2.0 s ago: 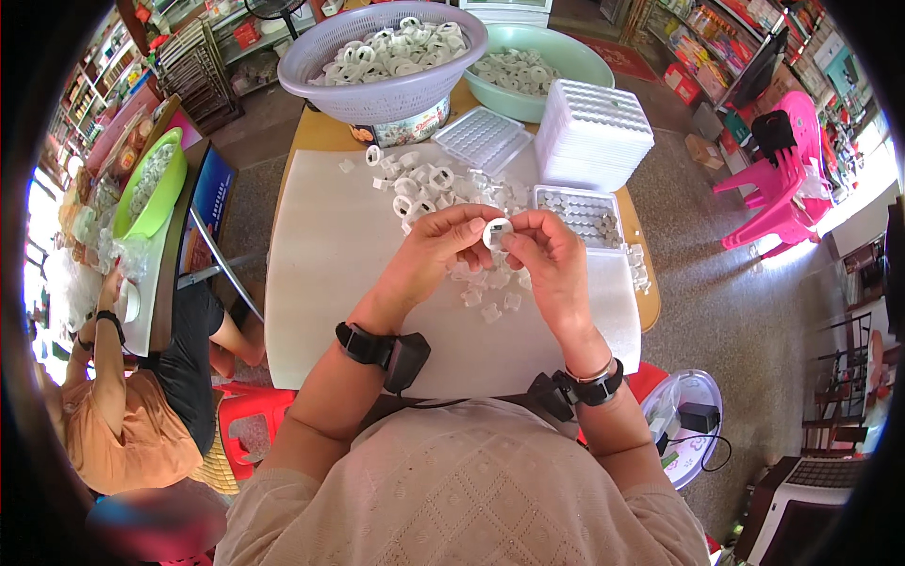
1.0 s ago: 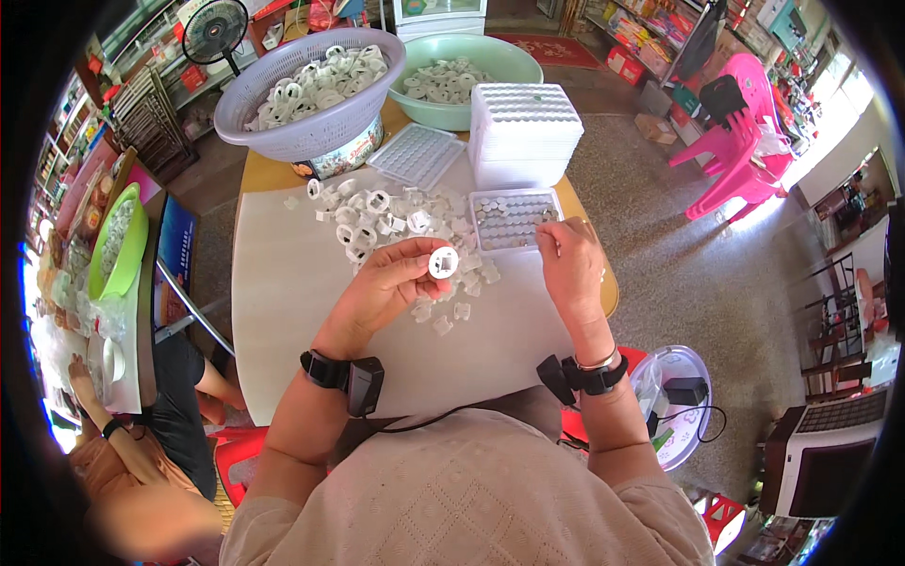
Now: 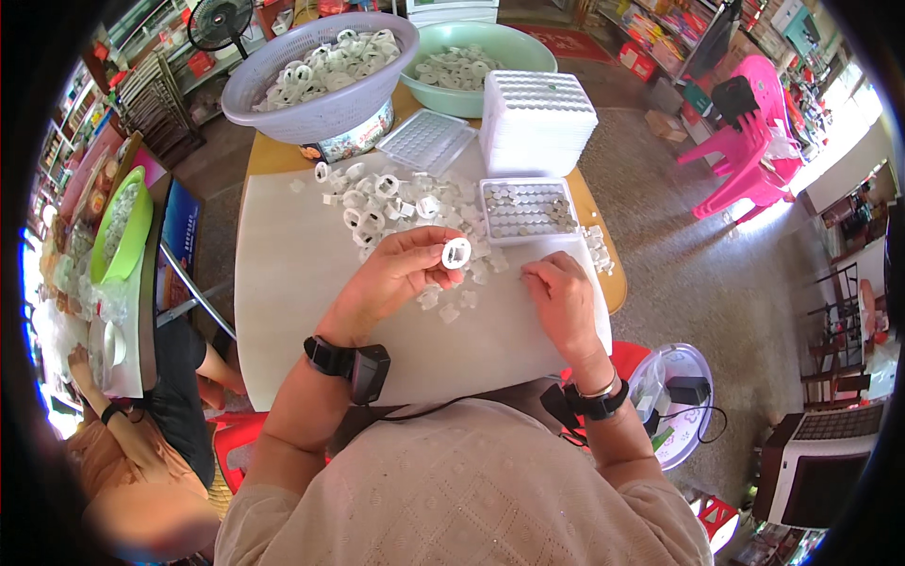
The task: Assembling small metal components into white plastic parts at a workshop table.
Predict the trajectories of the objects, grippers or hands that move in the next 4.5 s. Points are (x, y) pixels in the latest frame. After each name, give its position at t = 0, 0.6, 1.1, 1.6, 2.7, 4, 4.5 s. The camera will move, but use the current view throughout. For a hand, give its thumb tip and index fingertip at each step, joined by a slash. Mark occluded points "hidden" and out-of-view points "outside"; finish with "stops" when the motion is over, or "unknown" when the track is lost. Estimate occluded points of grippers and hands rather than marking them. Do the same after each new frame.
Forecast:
white round plastic housing: (457, 253) (465, 262) (464, 271) (465, 267) (464, 253) stops
left hand: (440, 247)/(461, 237) (452, 258)/(475, 246) (457, 272)/(475, 266) (452, 264)/(473, 252) (450, 251)/(472, 241) stops
right hand: (533, 276)/(531, 269) (478, 269)/(481, 262) (514, 252)/(520, 246) (573, 225)/(568, 214) (475, 257)/(480, 253) (472, 264)/(466, 234) (469, 259)/(464, 237)

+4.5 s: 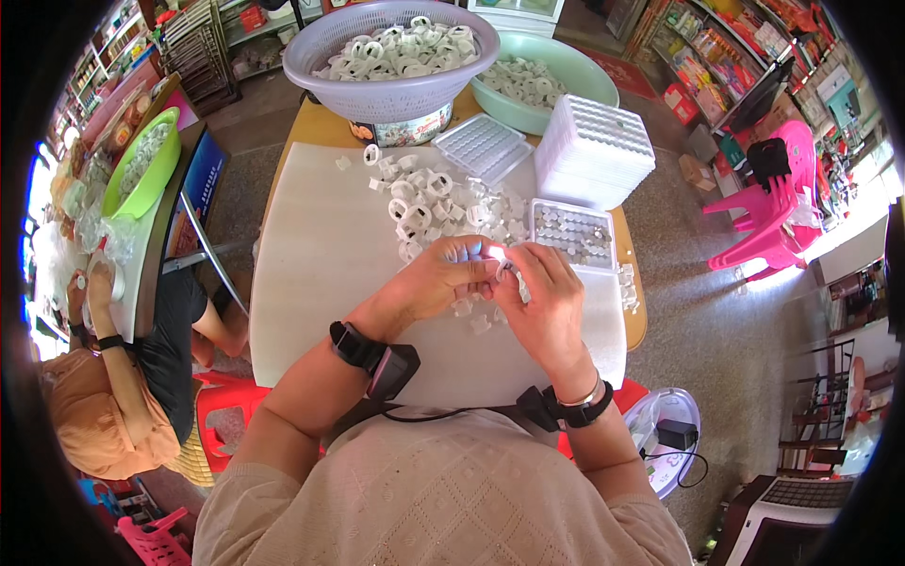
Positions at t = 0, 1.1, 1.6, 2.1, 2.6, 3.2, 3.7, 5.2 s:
white round plastic housing: (505, 269) (513, 262) (501, 237) (498, 241) (501, 242) (500, 244) (505, 254) (512, 269)
left hand: (495, 260)/(508, 255) (505, 268)/(522, 250) (486, 240)/(505, 230) (486, 244)/(502, 233) (489, 245)/(504, 238) (487, 246)/(504, 237) (494, 255)/(516, 246) (502, 273)/(508, 260)
right hand: (512, 274)/(513, 252) (528, 261)/(523, 261) (528, 299)/(529, 292) (564, 268)/(563, 266) (538, 292)/(539, 285) (562, 318)/(560, 309) (553, 312)/(555, 305) (519, 280)/(528, 271)

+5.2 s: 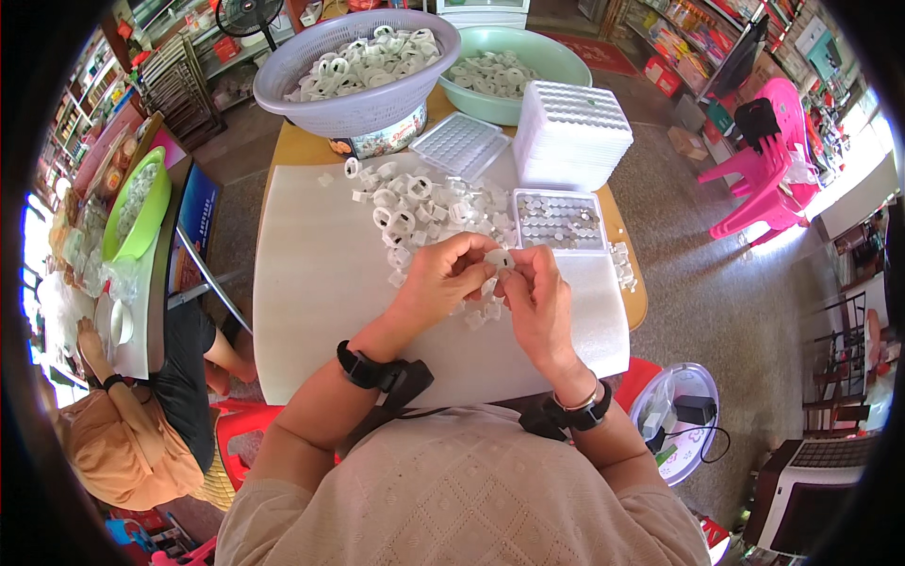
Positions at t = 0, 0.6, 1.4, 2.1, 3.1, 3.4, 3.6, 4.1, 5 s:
white round plastic housing: (499, 262) (498, 263) (494, 236) hidden hidden hidden hidden hidden hidden
white round plastic housing: hidden hidden hidden hidden (421, 251) (410, 242) (404, 237) (422, 280) (424, 256)
left hand: (490, 267)/(495, 254) (489, 269)/(494, 252) (487, 227)/(485, 220) (383, 247)/(380, 230) (420, 262)/(422, 247) (407, 247)/(411, 236) (387, 230)/(407, 225) (413, 253)/(431, 258) (407, 253)/(433, 252)
right hand: (507, 272)/(515, 262) (504, 274)/(514, 259) (551, 289)/(546, 285) (552, 303)/(547, 299) (567, 292)/(564, 290) (570, 292)/(565, 288) (558, 288)/(553, 284) (432, 276)/(430, 259) (573, 232)/(568, 228)

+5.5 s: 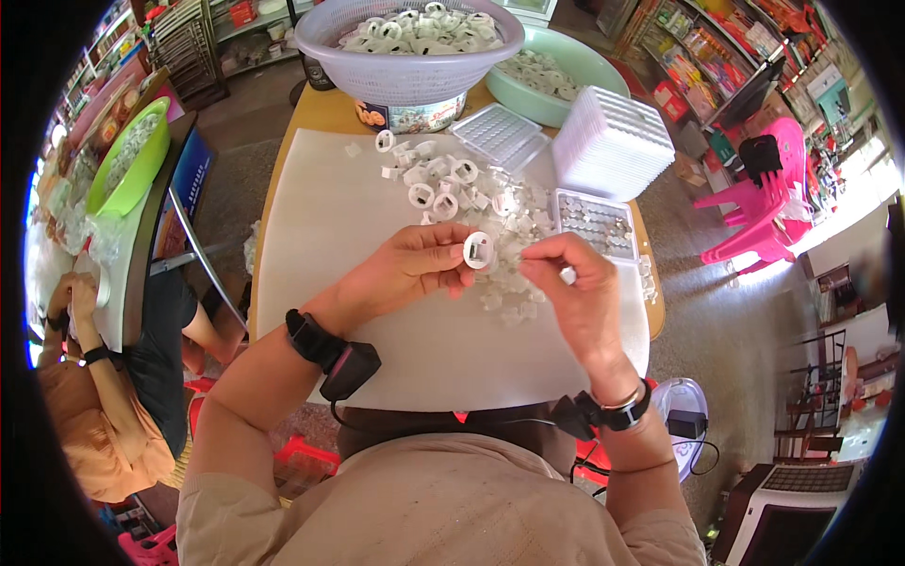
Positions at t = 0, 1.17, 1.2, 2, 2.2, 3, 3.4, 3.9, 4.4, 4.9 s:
white round plastic housing: (478, 250) (478, 266) (477, 264) (482, 267) (482, 268) (490, 275) (489, 279) (488, 296) (490, 284) (484, 282)
left hand: (463, 247)/(487, 238) (465, 259)/(486, 256) (464, 258)/(487, 255) (472, 261)/(489, 260) (471, 261)/(490, 259) (478, 271)/(503, 264) (481, 274)/(501, 274) (480, 291)/(501, 293) (477, 277)/(498, 277) (476, 277)/(493, 281)
right hand: (528, 265)/(528, 254) (593, 242)/(592, 240) (591, 243)/(591, 241) (558, 294)/(557, 286) (552, 299)/(552, 291) (503, 281)/(507, 273) (503, 284)/(506, 268) (492, 298)/(500, 282) (499, 289)/(501, 263) (493, 285)/(494, 263)

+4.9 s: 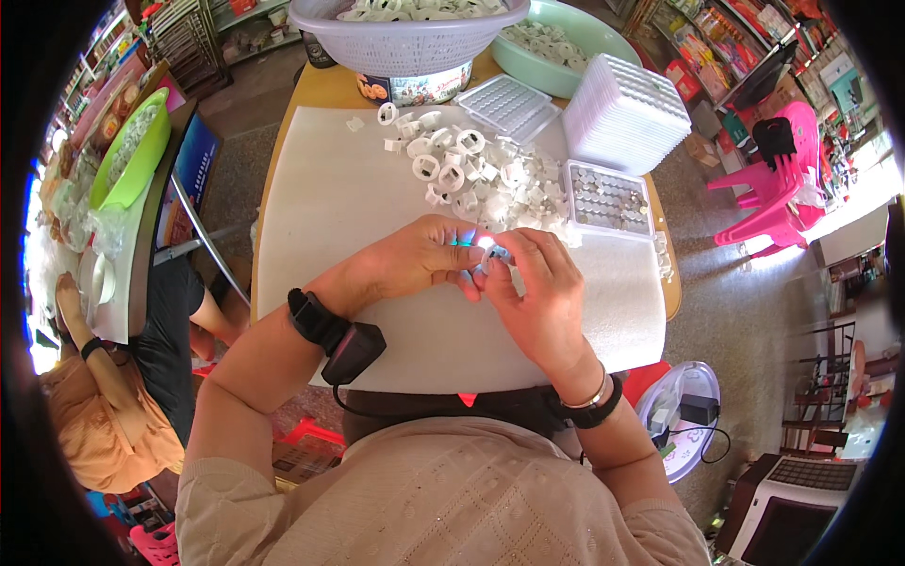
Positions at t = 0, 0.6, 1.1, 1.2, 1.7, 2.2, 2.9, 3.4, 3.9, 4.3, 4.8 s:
white round plastic housing: (492, 258) (496, 263) (484, 276) (481, 274) (477, 220) (482, 223) (488, 236) (489, 239) (498, 253) stops
small translucent plastic cover: hidden hidden hidden hidden hidden (519, 292) (501, 299) (497, 295) (510, 265) stops
left hand: (483, 252)/(501, 257) (489, 251)/(500, 264) (489, 243)/(477, 286) (484, 242)/(473, 283) (460, 208)/(486, 210) (466, 210)/(491, 207) (475, 224)/(499, 224) (475, 228)/(499, 226) (487, 246)/(509, 235) (486, 249)/(508, 243) (487, 248)/(509, 245)
right hand: (501, 260)/(501, 237) (500, 263)/(506, 248) (503, 274)/(501, 265) (497, 272)/(498, 268) (562, 242)/(565, 240) (529, 298)/(529, 288) (540, 293)/(542, 285) (514, 305)/(515, 297) (523, 277)/(530, 268) unknown

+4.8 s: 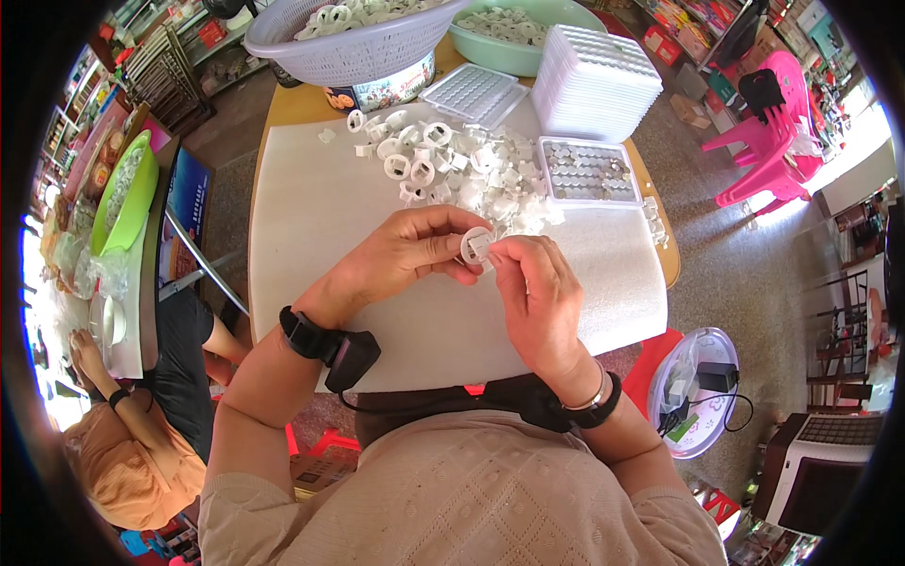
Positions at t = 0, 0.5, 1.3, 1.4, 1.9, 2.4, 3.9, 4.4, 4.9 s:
white round plastic housing: hidden hidden hidden hidden hidden hidden (448, 215) (429, 191) (437, 195)
left hand: (463, 237)/(487, 231) (464, 241)/(485, 234) (476, 254)/(483, 233) (476, 248)/(483, 229) (475, 271)/(480, 259) (414, 187)/(426, 188) (447, 242)/(453, 217) (414, 196)/(426, 174) (404, 179)/(424, 174)
right hand: (502, 260)/(502, 248) (501, 264)/(501, 250) (494, 262)/(497, 234) (492, 260)/(498, 235) (499, 267)/(501, 253) (504, 124)/(502, 92) (458, 189)/(454, 185) (451, 191)/(447, 178) (461, 189)/(450, 188)

